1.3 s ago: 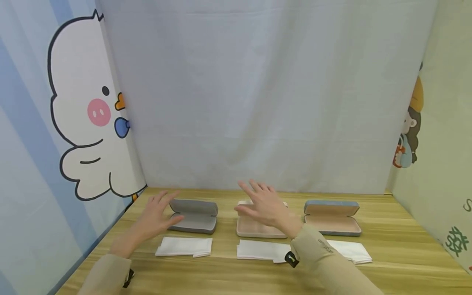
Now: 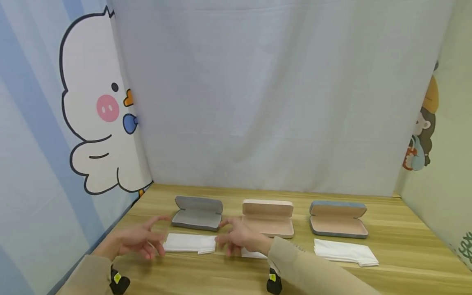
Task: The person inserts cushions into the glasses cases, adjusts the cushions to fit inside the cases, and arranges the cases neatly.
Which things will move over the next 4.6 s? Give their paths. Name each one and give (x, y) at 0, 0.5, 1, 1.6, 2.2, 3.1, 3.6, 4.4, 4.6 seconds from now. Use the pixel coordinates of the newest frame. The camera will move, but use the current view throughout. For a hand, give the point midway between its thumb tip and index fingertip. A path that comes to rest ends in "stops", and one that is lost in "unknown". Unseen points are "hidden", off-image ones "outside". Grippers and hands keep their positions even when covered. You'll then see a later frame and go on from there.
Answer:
folded white cloth: (190, 243) (190, 243) (190, 243) (192, 244) (191, 240) (194, 218) (197, 216) stops
left hand: (170, 221) (167, 233) (170, 233) (174, 237) (172, 229) (176, 211) stops
right hand: (215, 228) (213, 235) (212, 236) (211, 240) (209, 238) (210, 218) (212, 216) (214, 218) (214, 219)

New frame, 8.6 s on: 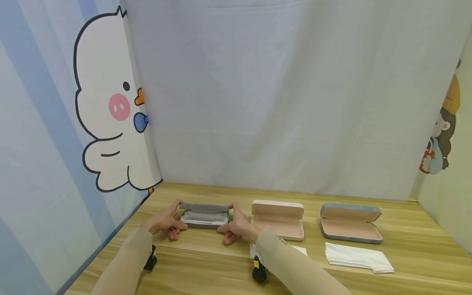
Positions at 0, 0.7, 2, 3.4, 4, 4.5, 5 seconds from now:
folded white cloth: (254, 251) (254, 251) (254, 251) (254, 251) (254, 251) (278, 252) (278, 251)
left hand: (188, 211) (188, 211) (206, 202) (247, 229) (254, 239) (250, 237) (252, 242)
right hand: (220, 214) (219, 215) (225, 204) (276, 219) (298, 242) (295, 245) (294, 247)

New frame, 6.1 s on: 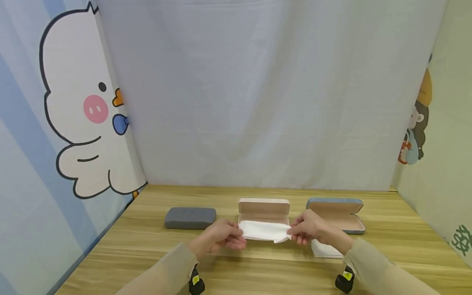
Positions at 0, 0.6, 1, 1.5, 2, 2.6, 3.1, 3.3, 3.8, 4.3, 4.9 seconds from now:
folded white cloth: (265, 231) (263, 221) stops
left hand: (240, 227) (240, 217) (240, 220) (239, 223) (235, 226) (238, 215) stops
right hand: (283, 229) (278, 219) (278, 219) (278, 220) (279, 221) (280, 213) stops

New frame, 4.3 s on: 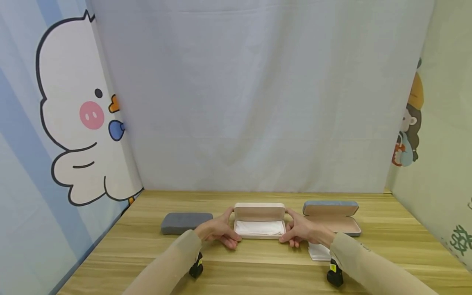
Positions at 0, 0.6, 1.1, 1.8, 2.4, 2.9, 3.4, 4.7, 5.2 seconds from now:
left hand: (235, 217) (234, 216) (237, 218) (239, 219) (236, 216) (239, 221) (239, 221) (256, 216) (291, 229)
right hand: (275, 218) (275, 218) (274, 221) (273, 222) (275, 218) (273, 219) (273, 219) (287, 205) (318, 206)

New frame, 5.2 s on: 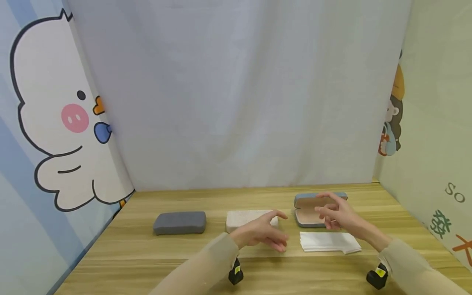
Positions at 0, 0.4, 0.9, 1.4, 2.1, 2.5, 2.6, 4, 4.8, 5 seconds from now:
folded white cloth: (329, 242) (329, 242) (331, 239) (331, 240) (328, 233) (327, 221) (325, 218) stops
left hand: (282, 223) (292, 230) (297, 235) (301, 240) (299, 232) (297, 221) (297, 218) (294, 217) (295, 208) (296, 208)
right hand: (308, 199) (328, 211) (342, 228) (340, 236) (341, 229) (338, 218) (336, 214) (333, 211) (334, 205) (334, 205)

